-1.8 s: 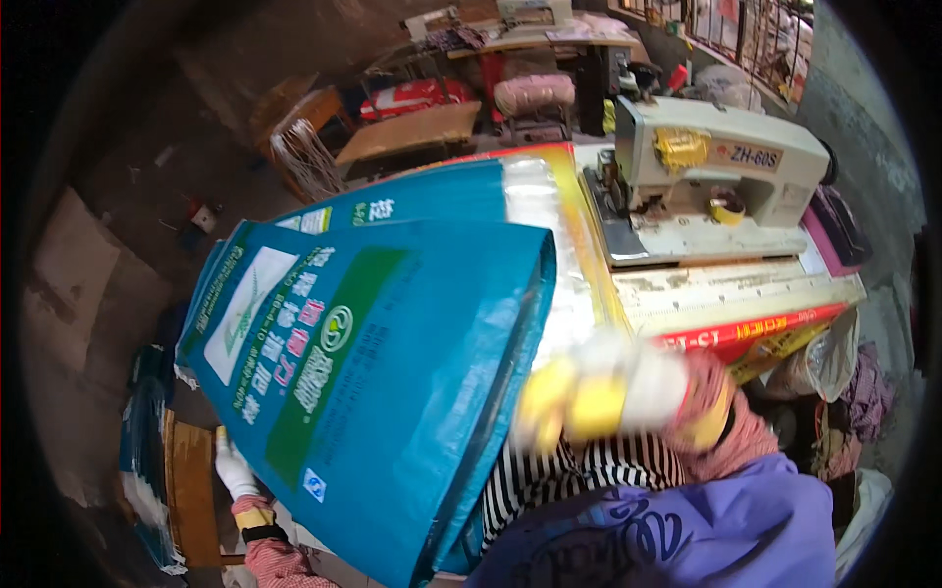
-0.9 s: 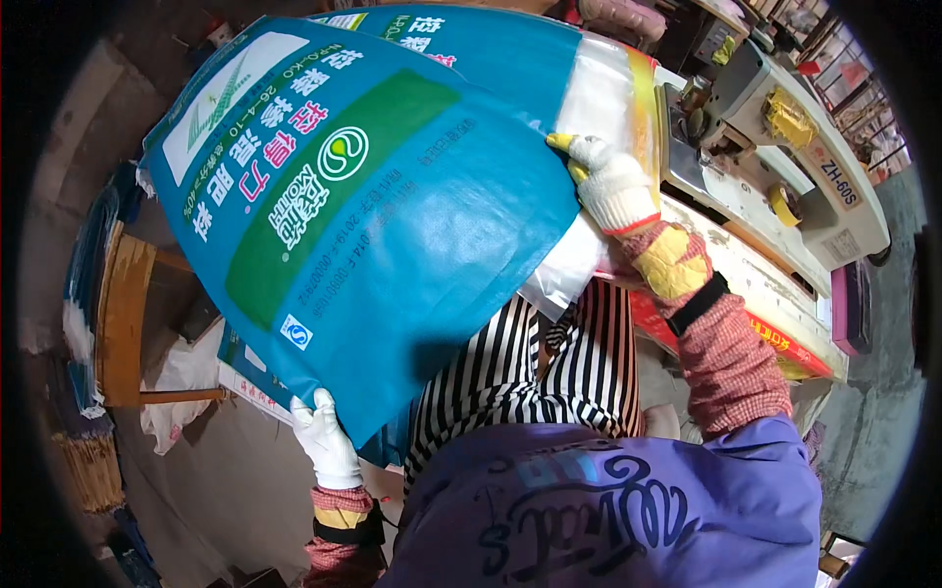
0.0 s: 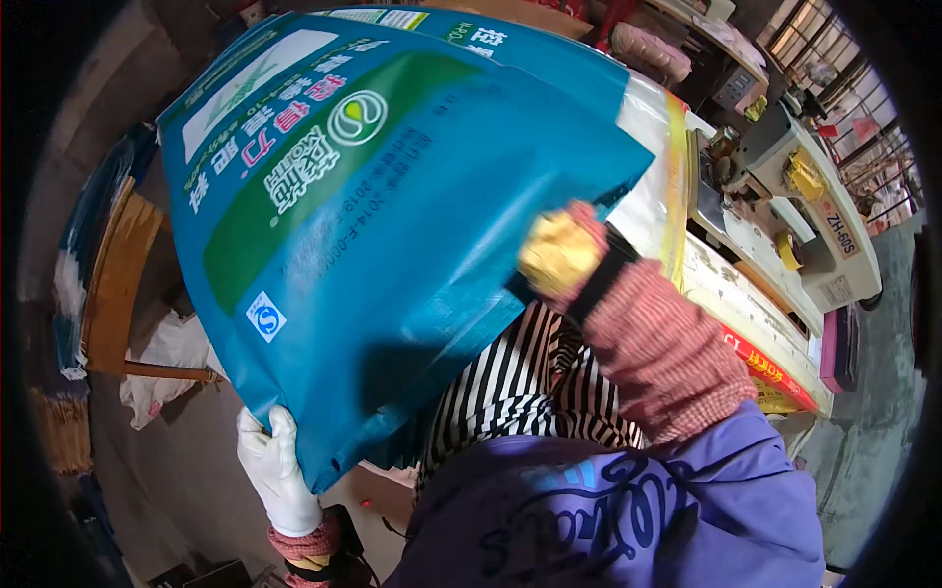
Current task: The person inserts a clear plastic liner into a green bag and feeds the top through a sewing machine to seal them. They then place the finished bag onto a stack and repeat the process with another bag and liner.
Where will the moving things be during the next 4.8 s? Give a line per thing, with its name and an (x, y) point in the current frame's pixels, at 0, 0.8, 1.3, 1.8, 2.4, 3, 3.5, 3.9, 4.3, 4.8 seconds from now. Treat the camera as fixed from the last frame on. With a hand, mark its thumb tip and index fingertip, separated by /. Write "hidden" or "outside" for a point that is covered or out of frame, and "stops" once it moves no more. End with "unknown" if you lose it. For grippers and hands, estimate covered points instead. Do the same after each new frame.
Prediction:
teal printed fertilizer bag: (375, 206) (340, 191) (284, 256) (316, 349) (322, 322) (392, 289) stops
teal printed fertilizer bag: (508, 49) (508, 49) (508, 49) (508, 49) (508, 49) (508, 49) (426, 93) (422, 92) (417, 90) (439, 85)
clear plastic liner: (648, 191) (648, 191) (648, 191) (648, 191) (648, 191) (648, 191) (686, 203) (670, 195) (678, 184) (607, 102)
left hand: (276, 408)/(281, 398) (308, 405)/(322, 394) (343, 415)/(339, 416) (371, 467)/(370, 474) (364, 443)/(366, 448) (513, 309)/(518, 269) (579, 238)/(579, 234) (583, 221)/(576, 213) (582, 199)/(573, 192) (477, 48)/(470, 61)
right hand: (501, 228)/(492, 212) (629, 164)/(607, 145) (522, 267)/(500, 218) (442, 287)/(455, 288) (494, 285)/(497, 283) (498, 344)/(485, 330) (649, 268)/(644, 244) (644, 229)/(637, 221) (611, 174)/(610, 183) (603, 220)/(612, 217)

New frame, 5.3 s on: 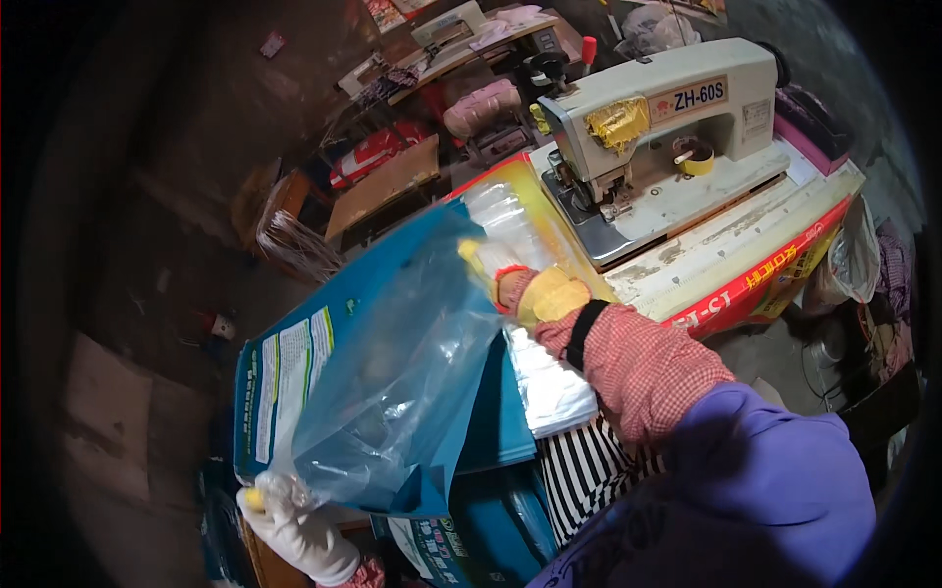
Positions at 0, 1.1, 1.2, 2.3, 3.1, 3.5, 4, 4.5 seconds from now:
teal printed fertilizer bag: (361, 367) (359, 428) (360, 451) (416, 415) (433, 443) (514, 427) (499, 426) (495, 353)
clear plastic liner: (397, 382) (487, 455) (467, 433) (517, 325) (547, 450) (582, 312) (573, 317) (545, 231)
left hand: (295, 472)/(284, 472) (447, 301)/(452, 297) (424, 277)/(429, 265) (440, 127)/(434, 129) (465, 161)/(458, 162) (521, 216)/(531, 201) (543, 227)/(539, 236) (474, 148)/(477, 139)
right hand: (479, 230)/(469, 238) (428, 417)/(411, 366) (423, 393)/(418, 356) (597, 341)/(609, 297) (561, 357)/(553, 338) (683, 364)/(670, 362) (681, 375)/(700, 397) (596, 269)/(598, 273)

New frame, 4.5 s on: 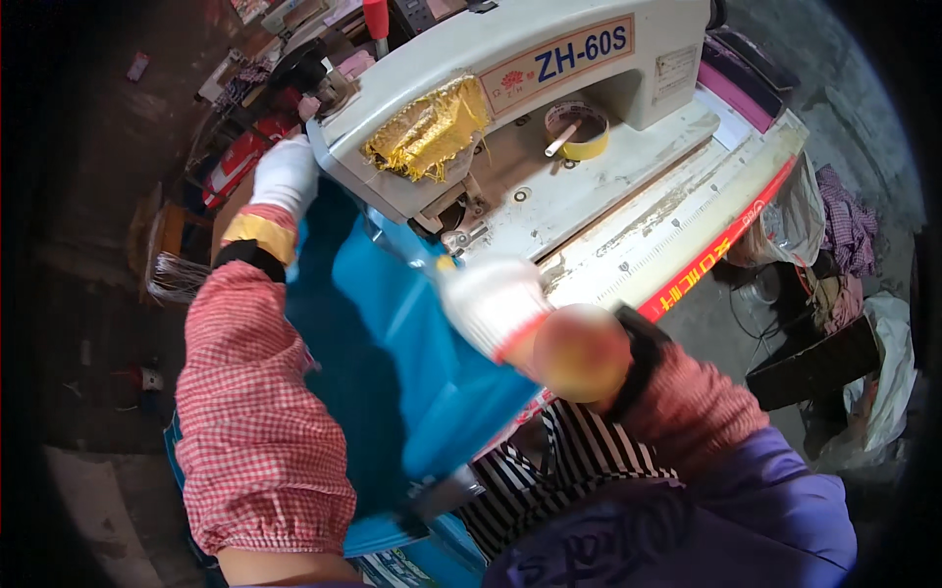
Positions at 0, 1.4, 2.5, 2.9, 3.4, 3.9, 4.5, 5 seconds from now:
teal printed fertilizer bag: (390, 375) (417, 335) (331, 342) (315, 361) (321, 377) (313, 357) (315, 293) (310, 360)
clear plastic liner: (405, 250) (455, 312) (418, 332) (408, 338) (356, 283) (384, 296) (376, 266) (436, 308)
left hand: (302, 162)/(307, 147) (412, 577)/(343, 566) (518, 517)/(491, 513) (438, 512)/(404, 503) (291, 398)/(245, 343) (560, 524)/(520, 524) (506, 453)/(514, 427) (559, 516)/(553, 508)

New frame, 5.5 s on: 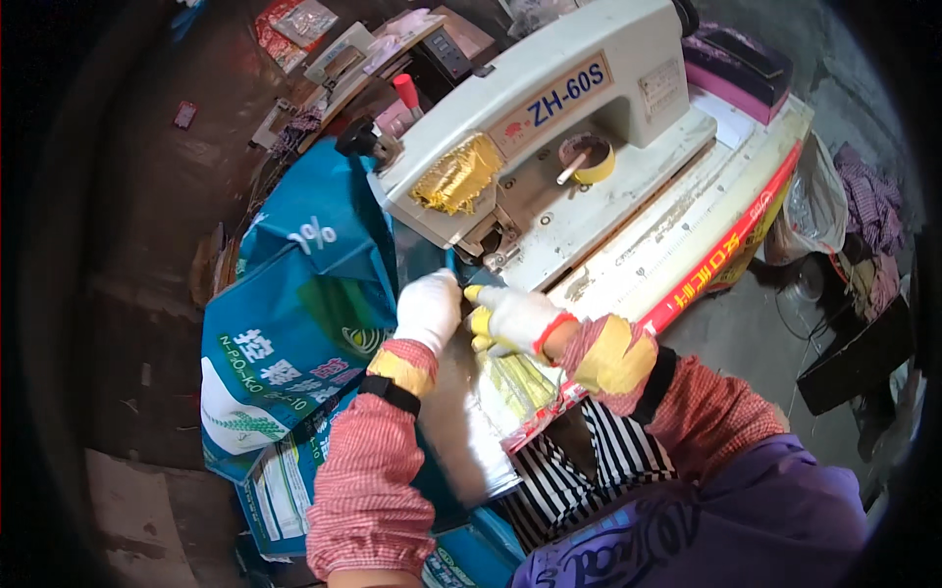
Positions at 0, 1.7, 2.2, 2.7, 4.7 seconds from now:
teal printed fertilizer bag: (302, 316) (309, 444) (375, 502) (374, 490) (392, 528)
clear plastic liner: (419, 265) hidden (400, 498) (500, 492) hidden
left hand: (450, 293)/(445, 292) (363, 550)/(352, 544) (314, 580)/(314, 579) (325, 425)/(317, 404) outside
right hand: (475, 319)/(467, 295) (541, 332)/(524, 317) (449, 487)/(425, 473) (438, 377)/(436, 364) (443, 561)/(416, 556)

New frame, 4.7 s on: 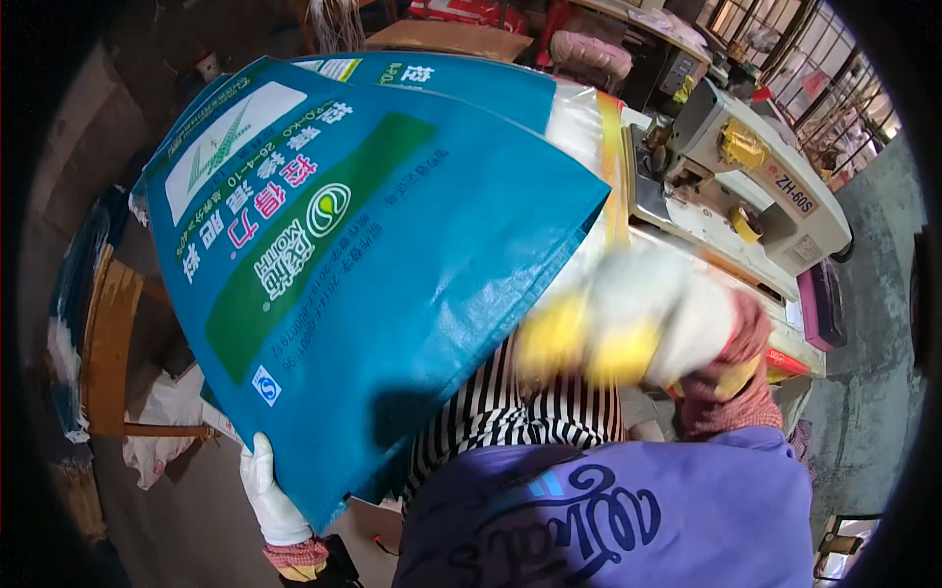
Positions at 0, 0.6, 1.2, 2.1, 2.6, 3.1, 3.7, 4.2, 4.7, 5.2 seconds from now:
teal printed fertilizer bag: (361, 257) (336, 265) (282, 385) (319, 365) (355, 395) stops
teal printed fertilizer bag: (434, 76) (434, 76) (434, 76) (434, 76) (370, 139) (374, 135) (375, 138) (374, 142) (360, 118) (334, 173)
clear plastic liner: (577, 147) (577, 147) (577, 147) (577, 147) (549, 195) (549, 192) (554, 195) (454, 139) (397, 138) (479, 260)
left hand: (254, 439)/(274, 418) (327, 448)/(333, 448) (362, 506)/(357, 500) (323, 454)/(298, 440) (530, 262)/(534, 241) (508, 277)/(523, 275) (519, 281)/(530, 268) (389, 83)/(388, 94) (293, 82)/(283, 91) (458, 407)/(460, 391)
right hand: (582, 316)/(541, 285) (552, 261)/(544, 219) (405, 324)/(407, 317) (426, 322)/(422, 321) (526, 372)/(506, 361) (542, 215)/(545, 234) (553, 192)/(545, 216) (572, 222)/(577, 225) (573, 90)/(554, 89) (540, 81)/(516, 86)

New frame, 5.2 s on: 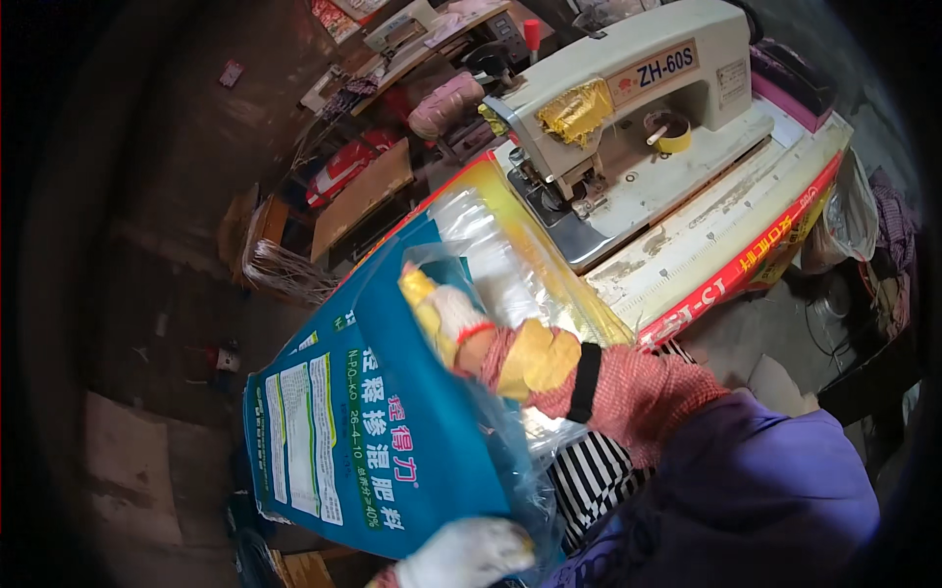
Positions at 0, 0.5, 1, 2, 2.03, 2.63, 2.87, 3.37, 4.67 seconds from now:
teal printed fertilizer bag: (375, 426) (383, 454) (376, 464) (416, 412) (415, 415) (402, 442) (477, 438) (514, 441) (465, 419)
clear plastic liner: (500, 426) (501, 475) (465, 432) (517, 330) (515, 332) (439, 320) (555, 313) (589, 318) (617, 310)
left hand: (526, 561)/(524, 550) (441, 304)/(447, 300) (362, 260)/(359, 261) (394, 130)/(391, 130) (396, 129)/(393, 129) (374, 142)/(367, 142) (495, 195)/(490, 195) (512, 209)/(516, 197) (623, 249)/(634, 229)
right hand: (403, 285)/(401, 288) (398, 406)/(392, 383) (409, 376)/(408, 372) (593, 338)/(585, 305) (587, 341)/(575, 307) (529, 356)/(508, 351) (615, 384)/(602, 374) (687, 360)/(676, 349) (564, 251)/(565, 253)

